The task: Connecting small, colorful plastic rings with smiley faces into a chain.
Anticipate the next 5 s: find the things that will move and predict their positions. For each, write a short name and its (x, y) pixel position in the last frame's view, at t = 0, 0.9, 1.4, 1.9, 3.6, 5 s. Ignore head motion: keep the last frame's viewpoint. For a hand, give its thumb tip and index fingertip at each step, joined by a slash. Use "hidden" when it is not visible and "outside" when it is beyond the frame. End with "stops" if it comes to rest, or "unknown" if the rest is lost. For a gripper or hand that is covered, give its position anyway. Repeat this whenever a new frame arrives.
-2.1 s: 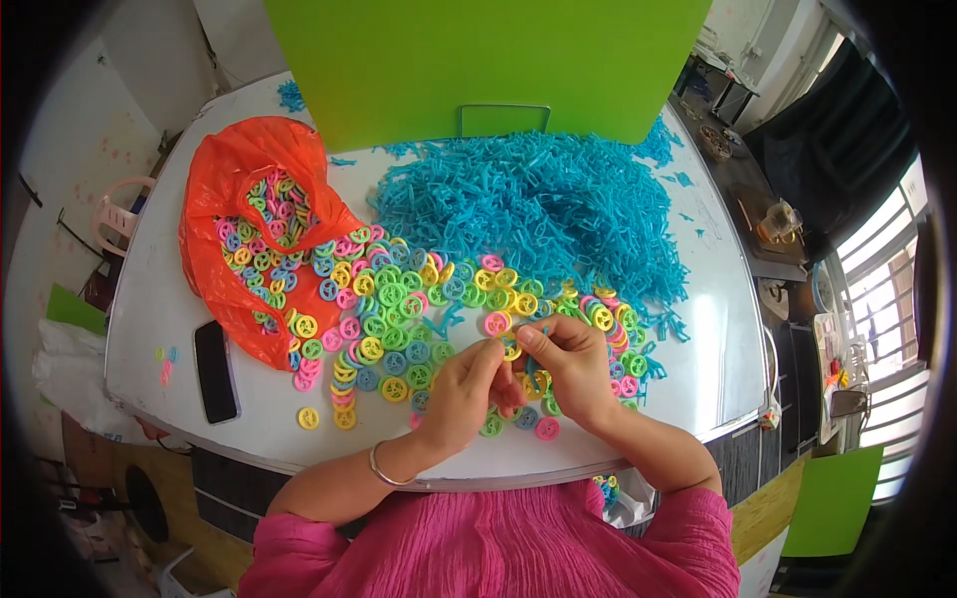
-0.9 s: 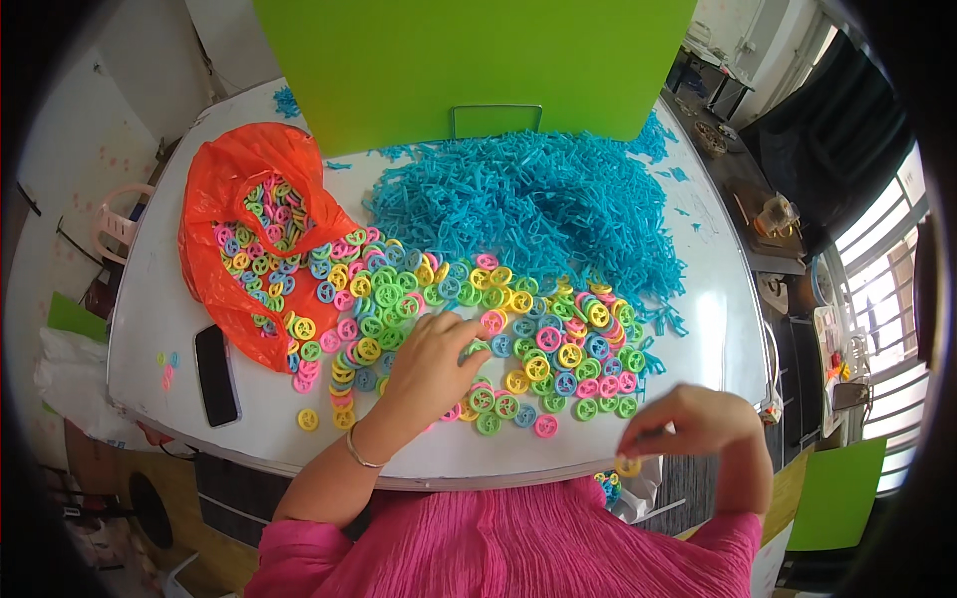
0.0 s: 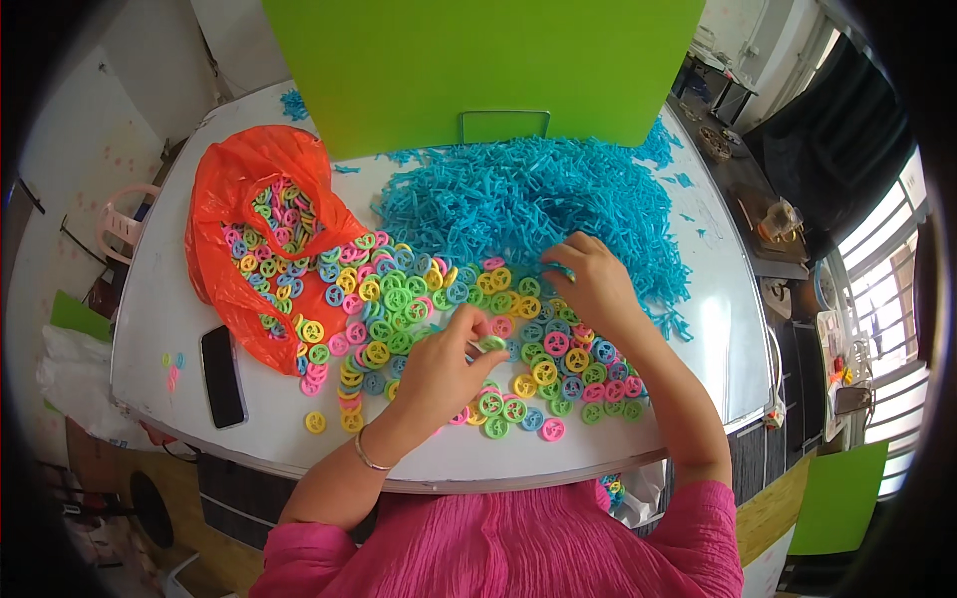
green plastic ring: (492, 344) (499, 322) (506, 340) (513, 345) (543, 373) (542, 384)
blue plastic connector: (556, 269) (535, 324) (522, 343) (525, 351) (532, 356) (535, 364)
left hand: (497, 354)/(485, 328) (490, 322)/(501, 312) (496, 333)/(507, 322) (501, 343)/(513, 329) (493, 342)/(493, 338) (507, 349)/(503, 354)
right hand: (557, 275)/(553, 256) (542, 331)/(534, 313) (522, 356)/(518, 334) (519, 365)/(520, 336) (544, 351)/(528, 343) (531, 352)/(537, 353)

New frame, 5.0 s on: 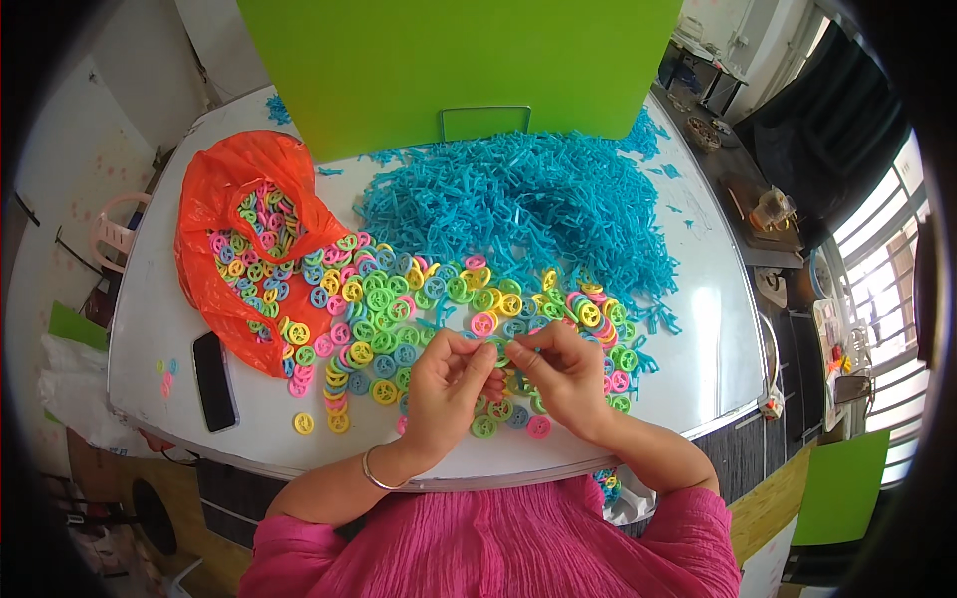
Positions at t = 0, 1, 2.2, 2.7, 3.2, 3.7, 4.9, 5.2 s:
green plastic ring: hidden (477, 379) (482, 319) (480, 321) (488, 332) (488, 338) (500, 378) (552, 384)
blue plastic connector: hidden hidden (508, 320) (513, 327) (512, 333) (508, 343) (532, 374) (553, 345)
left hand: (488, 347)/(484, 351) (485, 391)/(475, 368) (469, 325)/(475, 313) (471, 327)/(475, 317) (475, 337)/(482, 323) (474, 337)/(483, 322) (495, 348)/(507, 346) (508, 409)/(506, 389)
right hand: (513, 348)/(520, 350) (646, 497)/(623, 465) (513, 320)/(497, 305) (511, 335)/(501, 320) (506, 345)/(497, 329) (502, 359)/(500, 330) (533, 384)/(517, 358) (562, 324)/(545, 319)

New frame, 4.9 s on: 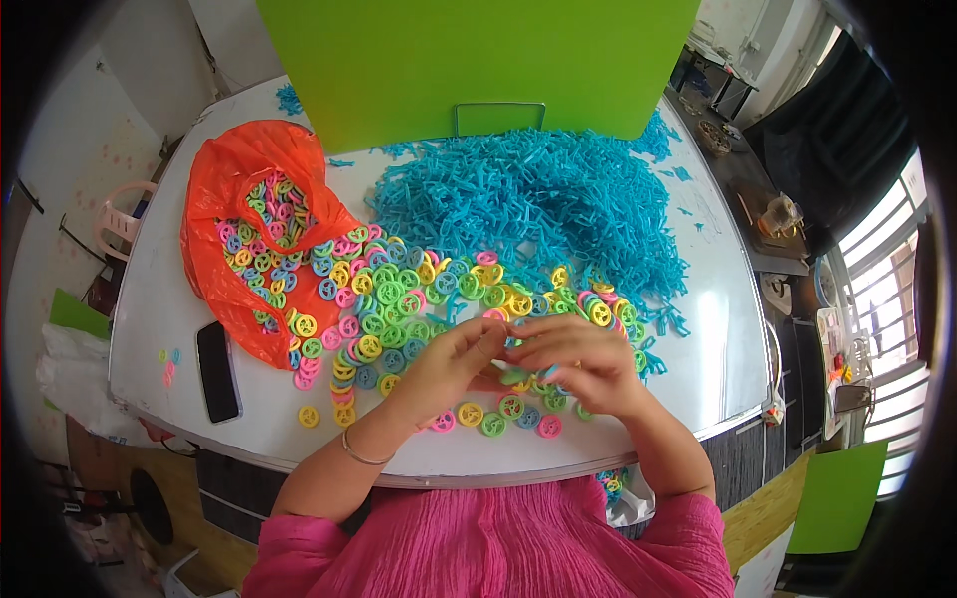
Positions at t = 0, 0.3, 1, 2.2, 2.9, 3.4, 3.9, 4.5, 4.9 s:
green plastic ring: (513, 375) (564, 382) (531, 383) (534, 384) (544, 381) (563, 397) hidden hidden hidden
blue plastic connector: (544, 372) (566, 343) (529, 345) (524, 357) (536, 358) (581, 376) hidden hidden hidden
green plastic ring: (511, 407) (508, 400) (496, 353) (501, 357) (514, 340) (587, 374) hidden hidden hidden
blue plastic connector: hidden hidden hidden hidden hidden hidden hidden (560, 260) (577, 280)
left hand: (507, 344)/(518, 343) (517, 407)/(515, 387) (490, 325)/(491, 341) (493, 331)/(487, 346) (496, 330)/(498, 330) (499, 333)/(495, 325) (507, 390)/(503, 368) (475, 353)/(462, 339) (484, 370)/(473, 352)
right hand: (545, 382)/(530, 355) (576, 322)/(559, 316) (518, 350)/(523, 351) (518, 356)/(517, 347) (532, 324)/(535, 337) (595, 372)/(586, 376) (659, 479)/(647, 453) (565, 277)/(558, 245) (579, 288)/(566, 266)

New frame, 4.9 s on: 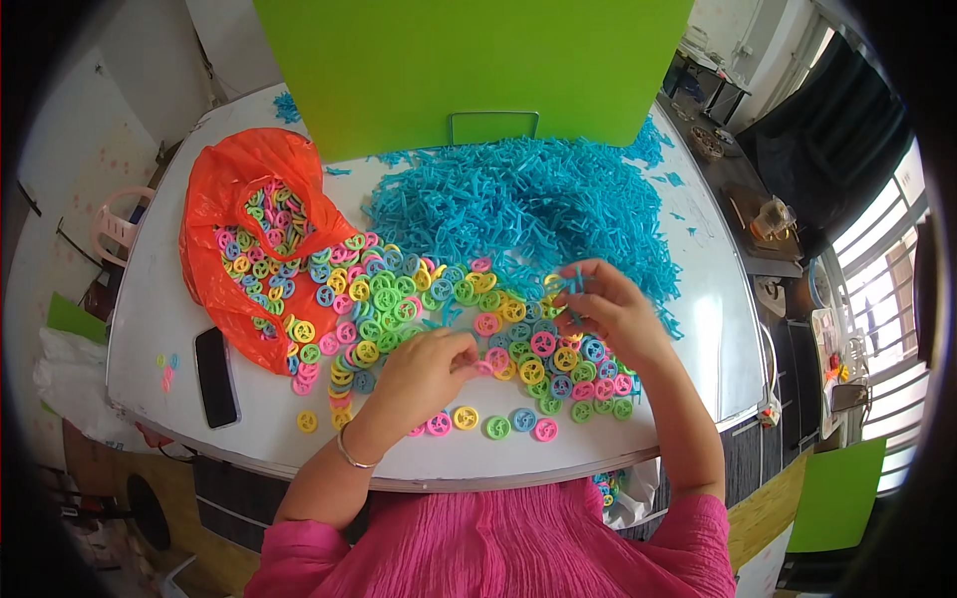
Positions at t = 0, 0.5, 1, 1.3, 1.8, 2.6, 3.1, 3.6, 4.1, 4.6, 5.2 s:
pink plastic ring: (480, 368) (497, 343) (498, 350) (497, 349) (503, 355) (508, 363) (506, 361) (530, 345) (541, 344) (532, 361) (506, 382)
blue plastic connector: (570, 286) (531, 341) (519, 346) (517, 352) (521, 353) (530, 351) (531, 348) (549, 322) (552, 323) (543, 334) (525, 353)
left hand: (480, 375)/(469, 358) (487, 332)/(497, 333) (488, 336)/(491, 348) (487, 337)/(490, 348) (491, 346)/(492, 358) (494, 355)/(496, 366) (488, 346)/(495, 355) (488, 337)/(488, 339) (494, 356)/(487, 331) (494, 340)/(499, 323) (495, 345)/(494, 354)
right hand: (572, 293)/(559, 271) (525, 345)/(519, 343) (526, 350)/(528, 344) (525, 359)/(528, 350) (520, 359)/(527, 353) (524, 354)/(534, 355) (520, 351)/(532, 355) (549, 324)/(544, 318) (562, 336)/(543, 304) (548, 343)/(542, 327) (518, 358)/(518, 347)

